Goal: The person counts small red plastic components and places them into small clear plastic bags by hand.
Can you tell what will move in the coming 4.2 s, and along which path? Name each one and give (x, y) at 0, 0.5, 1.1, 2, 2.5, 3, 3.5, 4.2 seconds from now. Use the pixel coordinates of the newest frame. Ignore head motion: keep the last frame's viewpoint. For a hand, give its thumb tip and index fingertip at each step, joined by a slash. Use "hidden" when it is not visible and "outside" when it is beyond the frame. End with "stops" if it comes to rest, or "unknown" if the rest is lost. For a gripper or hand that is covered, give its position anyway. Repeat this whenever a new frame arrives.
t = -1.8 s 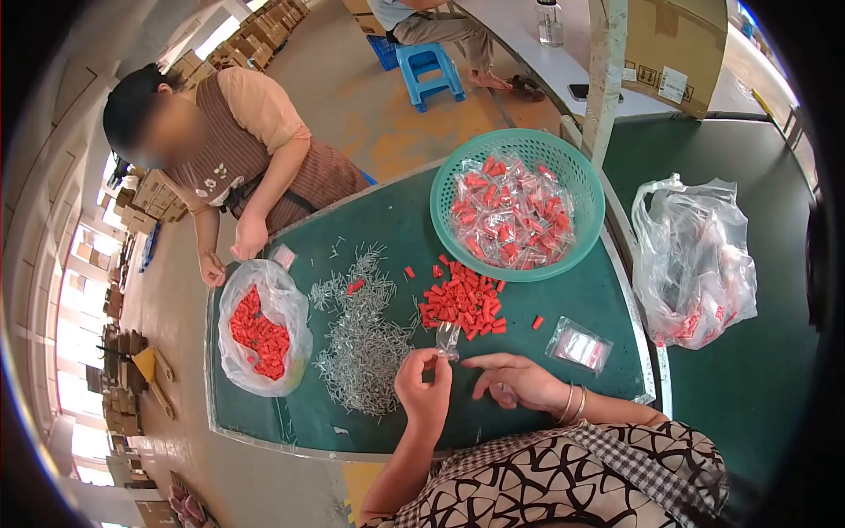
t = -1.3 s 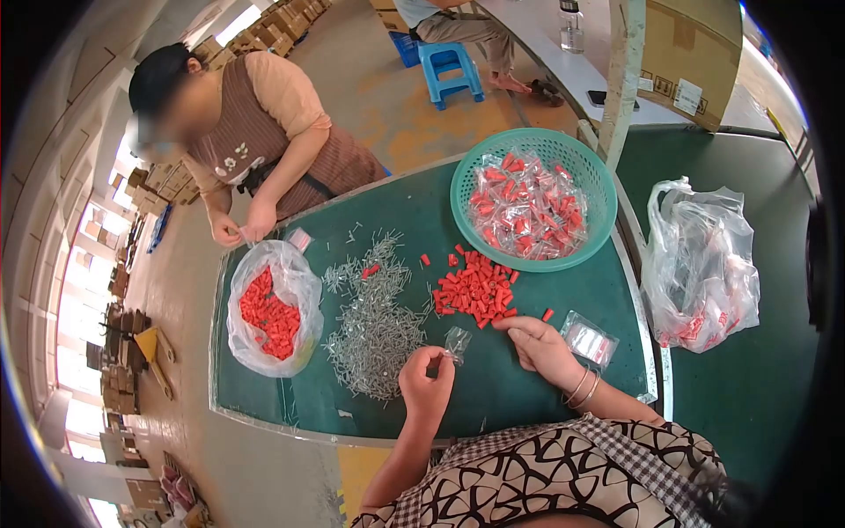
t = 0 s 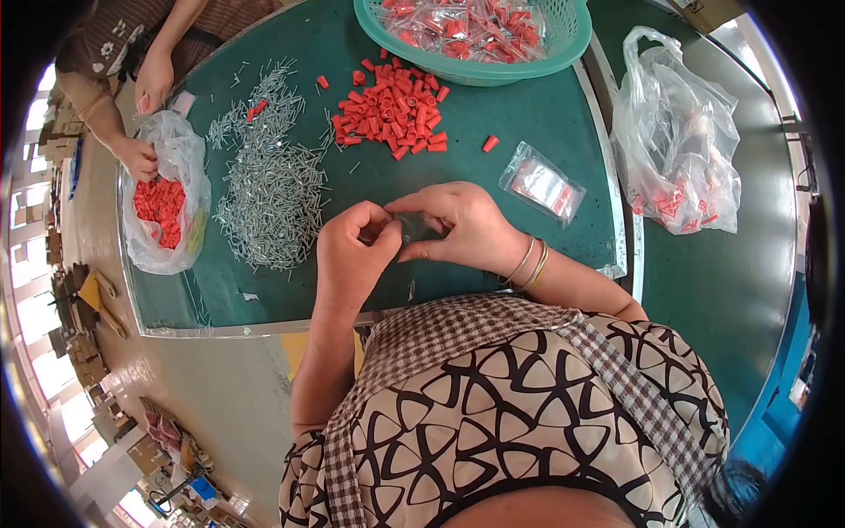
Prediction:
left hand: (394, 223)/(391, 227) (392, 222)/(392, 226) (394, 244)/(407, 227) (394, 236)/(398, 222) (321, 192)/(320, 182) (349, 168)/(347, 166) (313, 132)/(311, 132) (321, 136)/(317, 134)

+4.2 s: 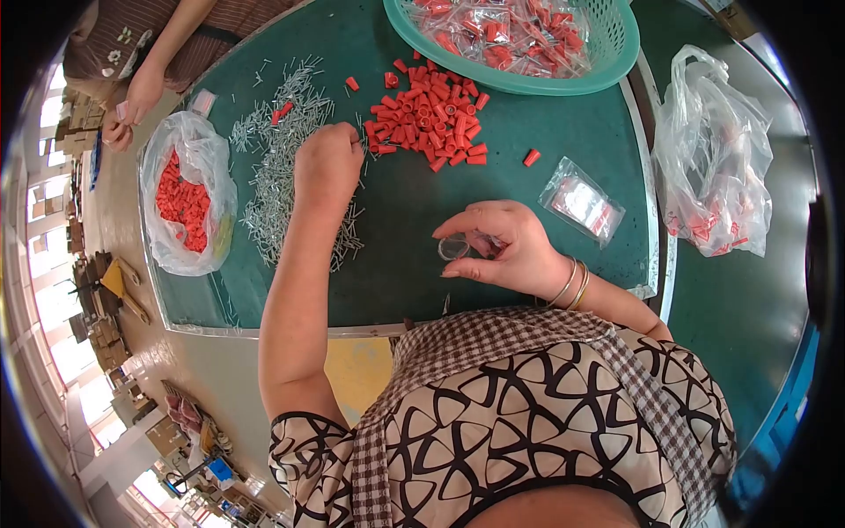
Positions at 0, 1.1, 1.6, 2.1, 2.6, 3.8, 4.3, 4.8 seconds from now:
small clear plastic bag: (453, 247) (456, 245) (459, 224) (457, 230) (454, 249) (454, 229) (456, 232) (529, 158)
bunch of empty clear plastic bags: (485, 244) (487, 243) (489, 225) (487, 231) (484, 247) (483, 230) (481, 231) (562, 174)
small red plastic cap: hidden hidden hidden hidden (432, 165) (460, 232) (460, 234) hidden
small red plastic cap: hidden hidden hidden hidden hidden (430, 223) (460, 227) (482, 230)
left hand: (353, 143)/(348, 141) (350, 135)/(354, 129) (400, 198)/(400, 192) (400, 216)/(400, 204) (432, 172)/(426, 159) (419, 228)/(425, 215) (440, 231)/(441, 220) (462, 238)/(463, 217)
right hand: (447, 277)/(442, 238) (450, 273)/(444, 236) (449, 259)/(445, 209) (447, 264)/(444, 217) (447, 282)/(439, 240) (444, 259)/(442, 215) (447, 251)/(445, 214) (507, 181)/(515, 145)

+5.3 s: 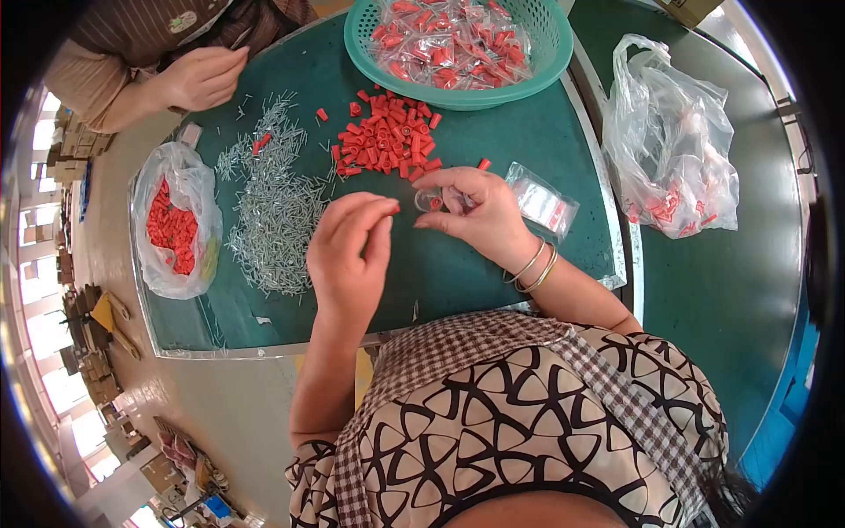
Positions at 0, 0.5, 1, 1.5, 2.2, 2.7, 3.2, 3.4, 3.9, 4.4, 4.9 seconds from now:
small clear plastic bag: (429, 199) (424, 213) (412, 231) (410, 232) (406, 237) (359, 91) hidden hidden hidden hidden hidden
bunch of empty clear plastic bags: (457, 199) (452, 209) (447, 219) (450, 216) (443, 225) (459, 215) (434, 222) (427, 228) (430, 225) (441, 225) (444, 218)
left hand: (386, 217)/(390, 200) (429, 229)/(411, 211) (395, 239)/(393, 231) (393, 233)/(390, 227) (392, 236)/(392, 232) (329, 107)/(332, 95) (404, 221)/(394, 203) (406, 228)/(399, 212) (399, 226)/(390, 212) (396, 227)/(389, 225) (390, 226)/(385, 221)
right hand: (422, 224)/(420, 187) (426, 225)/(418, 191) (414, 238)/(408, 220) (414, 225)/(413, 223) (411, 235)/(411, 233) (441, 195)/(416, 184) (425, 219)/(395, 184) (420, 226)/(390, 193) (419, 217)/(396, 191) (423, 216)/(398, 199) (409, 223)/(407, 219)

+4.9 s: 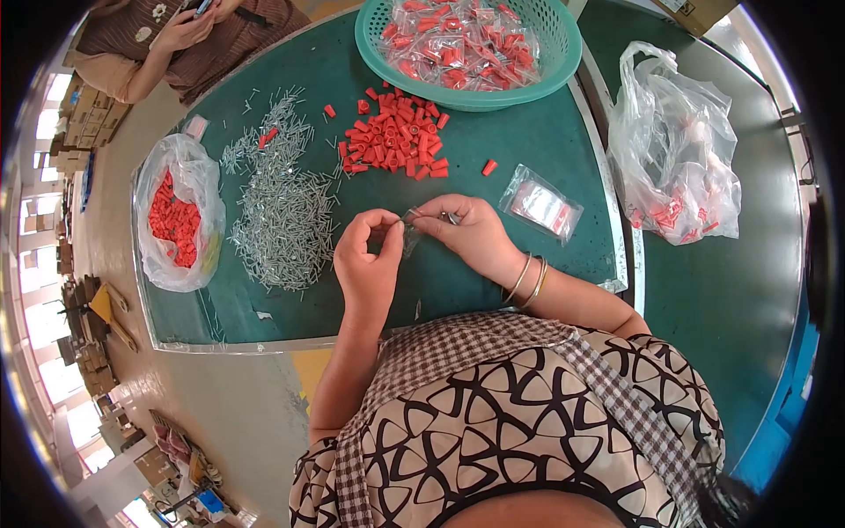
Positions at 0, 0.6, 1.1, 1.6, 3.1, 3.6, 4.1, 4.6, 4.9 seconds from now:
bunch of empty clear plastic bags: (450, 218) (450, 224) (449, 221) (450, 223) hidden hidden (441, 241) stops
small red plastic cap: hidden hidden hidden hidden hidden hidden (359, 169) (363, 171) (396, 194)
left hand: (396, 224)/(391, 218) (406, 229)/(403, 226) (391, 226)/(392, 223) (402, 232)/(401, 227) (386, 242)/(386, 239) (392, 244)/(396, 244) (339, 190)/(337, 187) (349, 173)/(344, 167) (351, 182)/(344, 176)
right hand: (415, 222)/(412, 218) (414, 229)/(423, 237) (415, 224)/(411, 233) (417, 236)/(421, 238) (418, 267)/(392, 221) (413, 269)/(401, 233) (408, 263)/(400, 232) (409, 263)/(399, 230) (414, 259)/(400, 227)

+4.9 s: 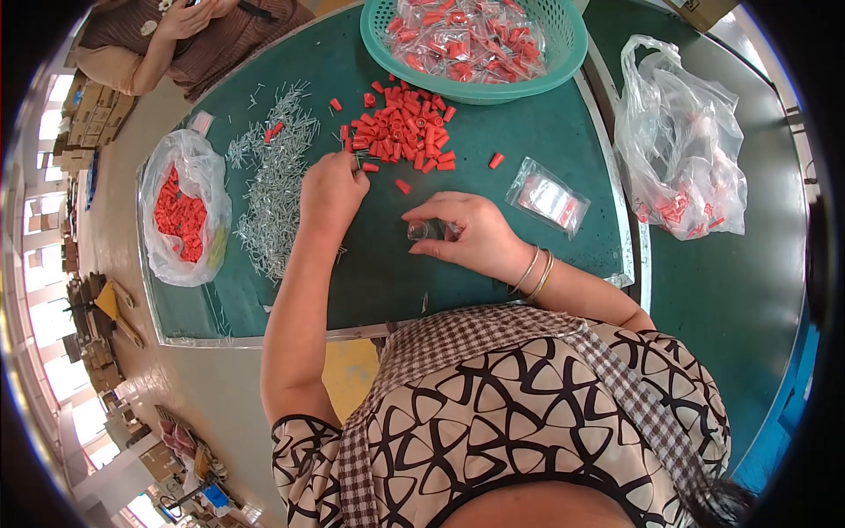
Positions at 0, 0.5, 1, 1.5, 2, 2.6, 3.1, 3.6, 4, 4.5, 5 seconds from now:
small clear plastic bag: (421, 231) (420, 230) (418, 235) (420, 236) (424, 232) (425, 224) (422, 213) (431, 216) (428, 221) (431, 218) (426, 213)
bunch of empty clear plastic bags: (452, 231) (451, 230) (449, 234) (452, 238) (456, 235) (455, 227) (459, 216) (466, 217) (461, 222) (458, 218) (462, 214)
pinch of small metal nails: (358, 161) (356, 194) (357, 175) (359, 156) (363, 158) (371, 156) (412, 212) (431, 218) hidden hidden hidden
small red plastic cap: (371, 168) (370, 197) (370, 197) (370, 197) (370, 197) hidden hidden hidden (358, 198) (388, 206) (426, 216)
small red plastic cap: (403, 186) (379, 176) (379, 176) (379, 176) (379, 176) (379, 176) (379, 176) (379, 176) (379, 176) (379, 176) (401, 192)
left hand: (358, 175)/(350, 169) (350, 196)/(347, 190) (351, 186)/(344, 182) (359, 166)/(354, 167) (359, 167)/(356, 162) (365, 160)/(359, 157) (409, 221)/(407, 205) (360, 196)/(360, 186) (360, 201)/(355, 191) (415, 228)/(420, 215) (386, 179)/(381, 165)
right hand: (421, 251)/(407, 219) (416, 252)/(408, 221) (417, 256)/(408, 226) (419, 256)/(406, 225) (421, 252)/(412, 220) (421, 250)/(414, 216) (421, 236)/(414, 200) (423, 243)/(415, 204) (422, 246)/(413, 209) (420, 240)/(411, 203) (424, 237)/(415, 202)

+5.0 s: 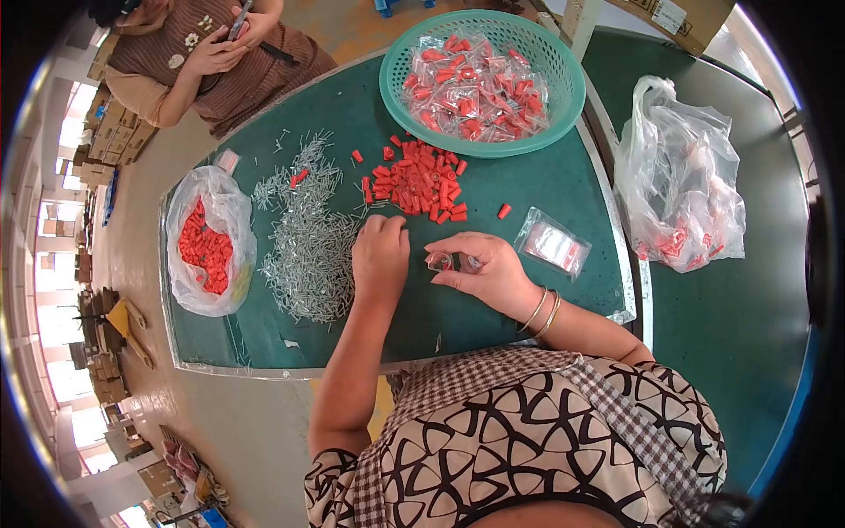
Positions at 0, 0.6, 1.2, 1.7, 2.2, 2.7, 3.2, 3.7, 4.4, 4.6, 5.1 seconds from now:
small clear plastic bag: (440, 261) (440, 260) (437, 273) (429, 272) (430, 271) (429, 106) hidden hidden hidden hidden hidden
small clear plastic bag: hidden hidden hidden hidden hidden hidden hidden (428, 243) (442, 261) (440, 271) (428, 265)
bunch of empty clear plastic bags: (471, 263) (469, 261) (468, 270) (471, 266) (476, 262) (489, 248) (466, 249) (463, 255) (474, 253) stops
small red plastic cap: (418, 242) (442, 260) hidden hidden hidden hidden hidden hidden hidden hidden hidden
left hand: (404, 228)/(399, 216) (415, 270)/(425, 254) (425, 276)/(423, 270) (421, 275)/(420, 269) (415, 276)/(413, 271) (404, 133)/(399, 121) (444, 256)/(433, 239) (407, 250)/(402, 246) (430, 261)/(423, 241) (435, 261)/(435, 254) (416, 256)/(417, 250)
right hand: (438, 283)/(430, 251) (435, 278)/(429, 250) (437, 283)/(431, 264) (439, 276)/(436, 268) (443, 272)/(439, 268) (485, 219)/(461, 221) (462, 252)/(432, 209) (457, 248)/(434, 225) (444, 256)/(446, 258) (443, 259)/(451, 268) (444, 254)/(435, 260)

